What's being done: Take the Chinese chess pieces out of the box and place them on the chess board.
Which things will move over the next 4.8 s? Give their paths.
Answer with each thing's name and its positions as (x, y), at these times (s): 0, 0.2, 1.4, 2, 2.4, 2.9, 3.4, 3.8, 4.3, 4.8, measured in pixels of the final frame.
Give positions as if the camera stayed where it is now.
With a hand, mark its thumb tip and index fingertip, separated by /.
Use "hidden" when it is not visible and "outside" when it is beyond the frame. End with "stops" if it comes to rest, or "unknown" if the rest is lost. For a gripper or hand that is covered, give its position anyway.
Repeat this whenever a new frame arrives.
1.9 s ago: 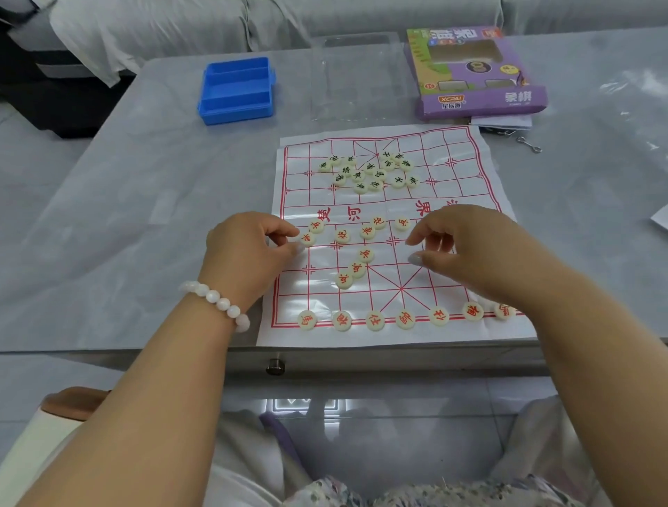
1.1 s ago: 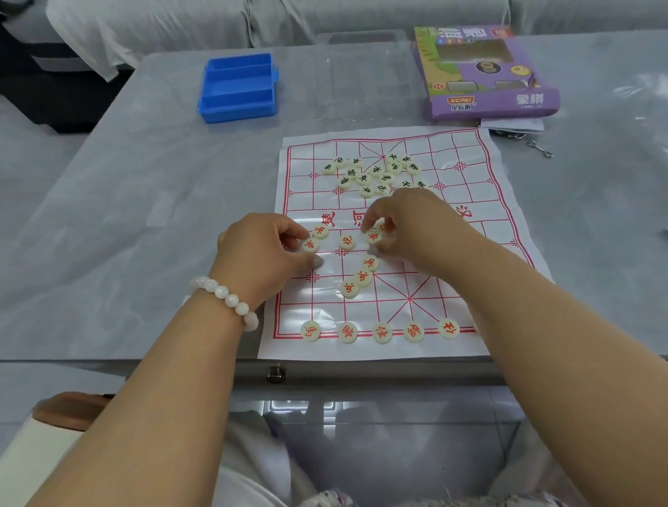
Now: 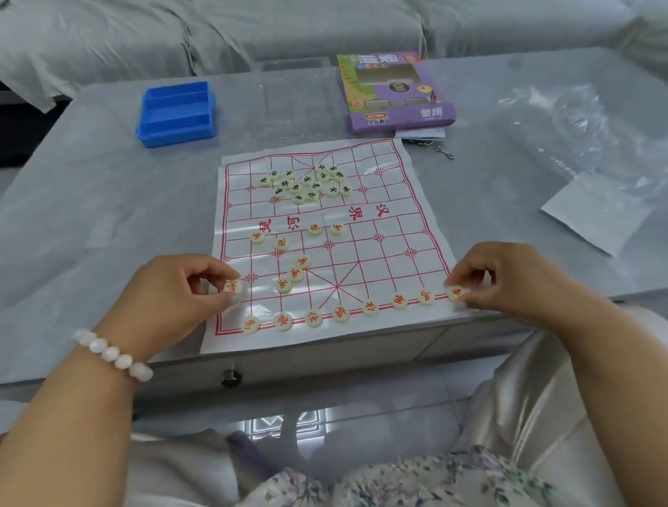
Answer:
red chariot chess piece: (233, 286) (228, 299) (226, 328) (218, 328) stops
red soldier chess piece: (337, 228) (337, 228) (337, 228) (337, 228) (337, 228) (337, 228) (344, 227) (422, 227) stops
left hand: (242, 291)/(240, 277) (234, 306)/(236, 291) (231, 342)/(237, 321) (225, 337)/(229, 319) (250, 278)/(247, 263) (255, 252)/(259, 238) (238, 242)/(238, 235) (229, 243)/(228, 235) (218, 219)/(229, 207) (220, 218)/(235, 207)
right hand: (457, 306)/(448, 287) (456, 308)/(446, 284) (403, 288)/(401, 261) (390, 287)/(392, 265) (348, 271)/(348, 257) (356, 234)/(359, 224) (338, 229)/(344, 219) (417, 231)/(420, 225) (421, 231)/(426, 220) (398, 226)/(410, 197)

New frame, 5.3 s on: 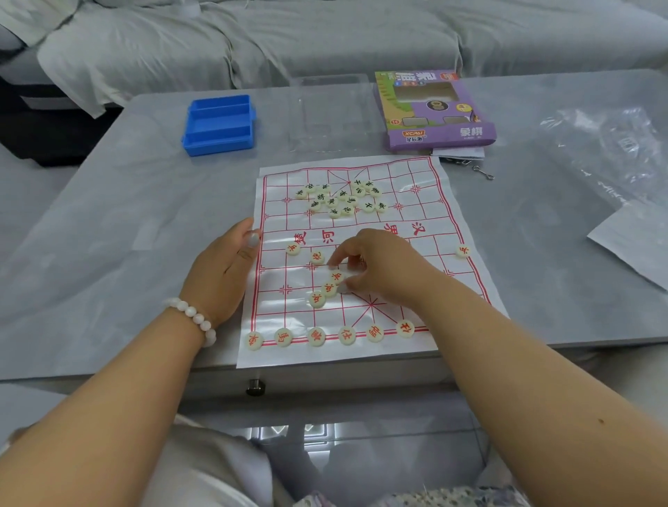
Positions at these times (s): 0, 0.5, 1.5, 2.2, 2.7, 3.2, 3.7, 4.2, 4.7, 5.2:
red soldier chess piece: (337, 276) (423, 249) hidden (412, 254) stops
red soldier chess piece: (330, 289) (330, 289) (377, 248) hidden hidden hidden (359, 259) stops
red soldier chess piece: (316, 299) (316, 299) (316, 299) (317, 299) (313, 260) stops
red soldier chess piece: (293, 249) (293, 249) (293, 249) (293, 249) (293, 249) (279, 256) (260, 270) stops
red cannon chess piece: (350, 244) (350, 244) (350, 244) (350, 244) (350, 244) (350, 244) (350, 244) (348, 241) (283, 289) (283, 292)
left hand: (263, 228)/(270, 216) (264, 230)/(269, 218) (259, 228)/(263, 215) (262, 228)/(268, 218) (257, 229)/(261, 216) (238, 221)/(260, 220) (241, 224)/(264, 229) (241, 223)/(264, 227) stops
right hand: (335, 283)/(325, 261) (417, 253)/(418, 239) (368, 254)/(368, 238) (309, 300)/(306, 286) (299, 265)/(300, 247) (268, 254)/(278, 238) (328, 221)/(330, 211) (339, 243)/(342, 236) (271, 292)/(270, 275) (304, 271)/(295, 257)

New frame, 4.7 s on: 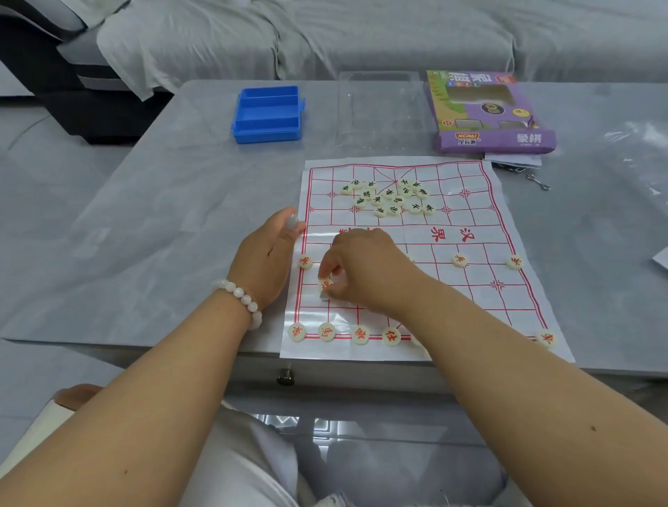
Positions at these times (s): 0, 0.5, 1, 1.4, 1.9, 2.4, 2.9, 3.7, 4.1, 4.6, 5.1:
red cannon chess piece: (363, 250) (362, 250) (362, 249) (429, 232) (494, 282) hidden hidden (495, 283) stops
left hand: (295, 211)/(311, 216) (297, 210)/(311, 217) (297, 212)/(312, 218) (294, 213)/(310, 221) (299, 215)/(310, 219) (299, 216)/(308, 221) (301, 215)/(313, 220) (301, 213)/(313, 218) (297, 215)/(316, 219) (329, 186)/(328, 174) (329, 184)/(327, 176)
right hand: (316, 285)/(314, 268) (347, 267)/(339, 252) (362, 251)/(344, 237) (424, 241)/(417, 226) (492, 287)/(482, 272) (476, 268)/(474, 249) (443, 258)/(439, 240) (352, 265)/(348, 243) (364, 238)/(363, 220) (445, 183)/(420, 170) (450, 179)/(426, 175)

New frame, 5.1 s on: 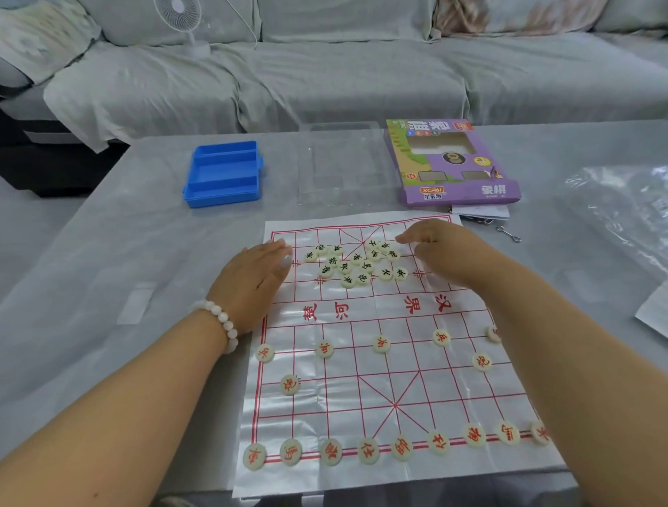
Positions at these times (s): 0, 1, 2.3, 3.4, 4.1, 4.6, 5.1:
black general chess piece: (333, 261) (332, 256) (361, 226) (353, 226) stops
black advisor chess piece: (374, 245) (374, 245) (374, 245) (374, 245) (365, 241) (375, 223) (375, 223)
left hand: (288, 259)/(288, 242) (285, 256)/(287, 241) (278, 252)/(282, 242) (257, 240)/(263, 243) (262, 242)/(271, 247) (257, 240)/(272, 247) (257, 240)/(271, 248)
right hand: (420, 244)/(394, 238) (326, 258)/(325, 244) (358, 227)/(358, 212) (388, 229)/(376, 226) (363, 237)/(372, 238) (364, 223)/(370, 210) (379, 246)/(366, 237)

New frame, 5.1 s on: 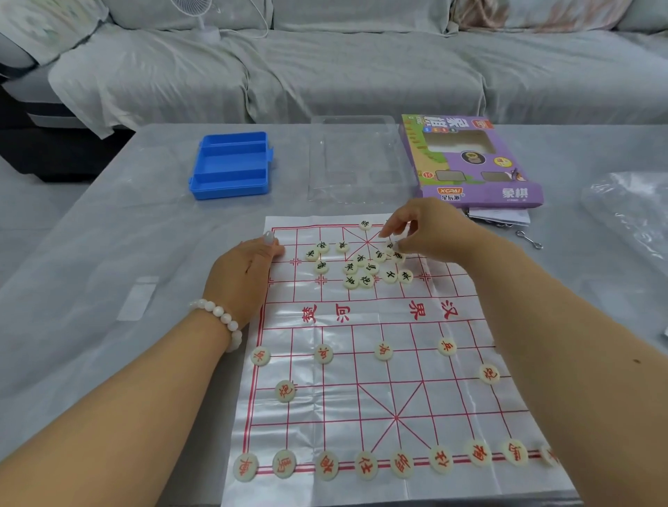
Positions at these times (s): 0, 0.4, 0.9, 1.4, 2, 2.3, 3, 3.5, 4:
black advisor chess piece: (390, 276) (390, 273) (345, 218) (341, 225) stops
black elephant chess piece: (399, 257) (399, 257) (399, 257) (399, 257) (399, 257) (399, 255) (411, 223) hidden hidden
right hand: (393, 248)/(380, 238) (385, 280)/(385, 267) (344, 220)/(346, 212) (352, 211)/(354, 202) (398, 236)/(395, 229) (395, 257)/(400, 248) (408, 221)/(413, 215) (355, 234)/(360, 229) (332, 253)/(327, 246)

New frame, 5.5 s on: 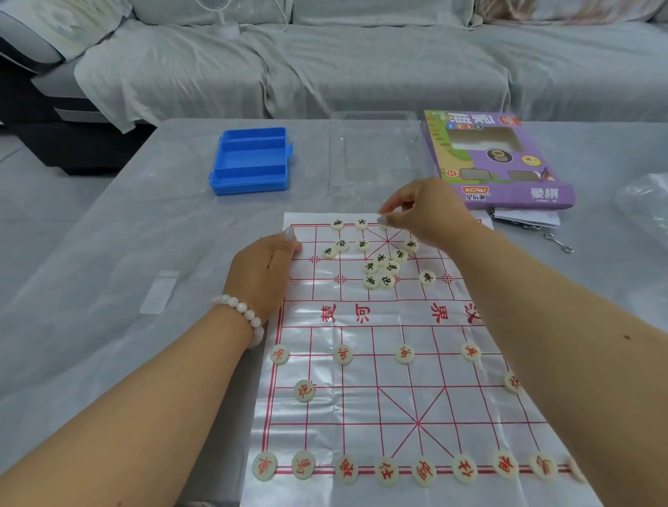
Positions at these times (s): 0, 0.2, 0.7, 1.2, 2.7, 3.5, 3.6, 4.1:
black horse chess piece: (401, 255) (401, 255) (401, 255) (401, 255) (401, 255) (401, 255) (401, 255) (339, 211)
right hand: (377, 215)/(379, 209) (361, 234)/(362, 226) (394, 234)/(393, 232) (398, 271)/(388, 258) (446, 223)/(426, 207) (399, 255)/(393, 239) (398, 261)/(393, 243) (333, 216)/(338, 205)

